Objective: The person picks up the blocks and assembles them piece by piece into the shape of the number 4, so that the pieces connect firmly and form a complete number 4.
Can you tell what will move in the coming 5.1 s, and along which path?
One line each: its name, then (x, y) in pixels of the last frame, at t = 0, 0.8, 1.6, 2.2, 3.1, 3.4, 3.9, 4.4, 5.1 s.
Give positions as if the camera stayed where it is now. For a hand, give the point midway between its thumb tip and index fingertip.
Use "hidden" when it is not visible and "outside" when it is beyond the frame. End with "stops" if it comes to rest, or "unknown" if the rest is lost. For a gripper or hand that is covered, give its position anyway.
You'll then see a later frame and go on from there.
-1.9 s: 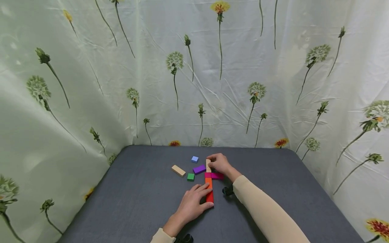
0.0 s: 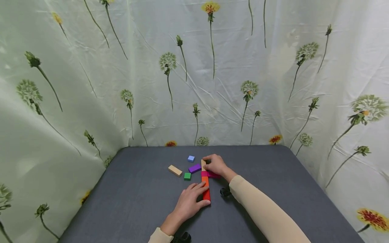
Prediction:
left hand: (208, 196) (208, 193) (206, 189) (206, 189) (203, 187) (202, 185) (201, 177) (195, 170) (193, 170)
right hand: (201, 164) (203, 163) (209, 175) (210, 182) stops

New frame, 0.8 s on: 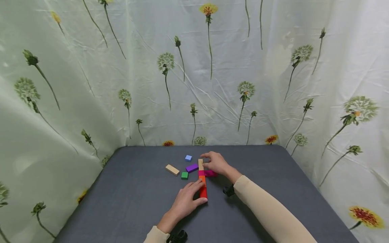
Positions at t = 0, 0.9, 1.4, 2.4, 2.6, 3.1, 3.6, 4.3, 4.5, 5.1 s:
left hand: (205, 192) (203, 188) (203, 188) (200, 186) (199, 184) (198, 176) (192, 169) stops
right hand: (200, 162) (206, 174) (207, 181) stops

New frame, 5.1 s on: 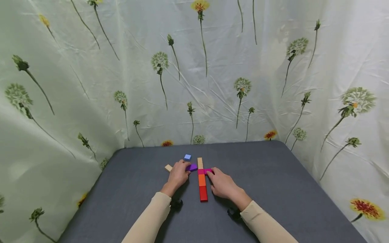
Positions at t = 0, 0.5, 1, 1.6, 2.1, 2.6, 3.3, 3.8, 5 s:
left hand: (188, 169) (186, 172) (186, 174) (188, 174) (189, 175) (190, 174) (191, 175) (190, 169) (186, 157)

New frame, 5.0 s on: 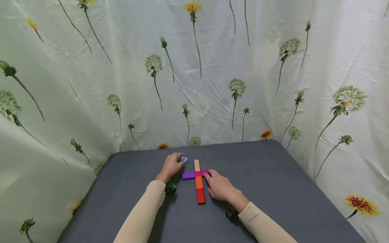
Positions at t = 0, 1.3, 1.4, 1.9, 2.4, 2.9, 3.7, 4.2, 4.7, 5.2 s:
small light blue block: (184, 159) (182, 162) (182, 162) (181, 162) (181, 161) (180, 162) (178, 168) (177, 172) (178, 176) (179, 177)
left hand: (183, 159) (182, 163) (182, 163) (181, 163) (180, 162) (180, 163) (178, 170) (178, 174) (179, 177) (179, 178)

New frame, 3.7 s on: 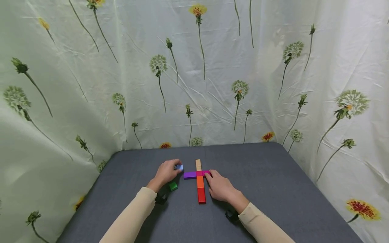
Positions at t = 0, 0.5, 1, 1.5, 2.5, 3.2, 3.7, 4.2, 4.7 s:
small light blue block: (180, 167) (179, 171) (180, 175) stops
left hand: (180, 169) (180, 173) (181, 176) (181, 177) (183, 179) (183, 178) (184, 176) (179, 169) (171, 169)

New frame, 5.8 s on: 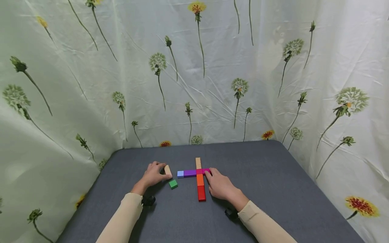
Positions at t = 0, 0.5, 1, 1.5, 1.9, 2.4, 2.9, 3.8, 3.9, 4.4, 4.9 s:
long plain wooden block: (168, 171) (168, 171) (169, 171) (169, 170) (169, 170) (171, 169) (174, 166) (175, 164) (176, 164) stops
left hand: (166, 171) (167, 171) (167, 171) (168, 171) (168, 170) (168, 168) (172, 164) (173, 162) (173, 162) (175, 162) (177, 163)

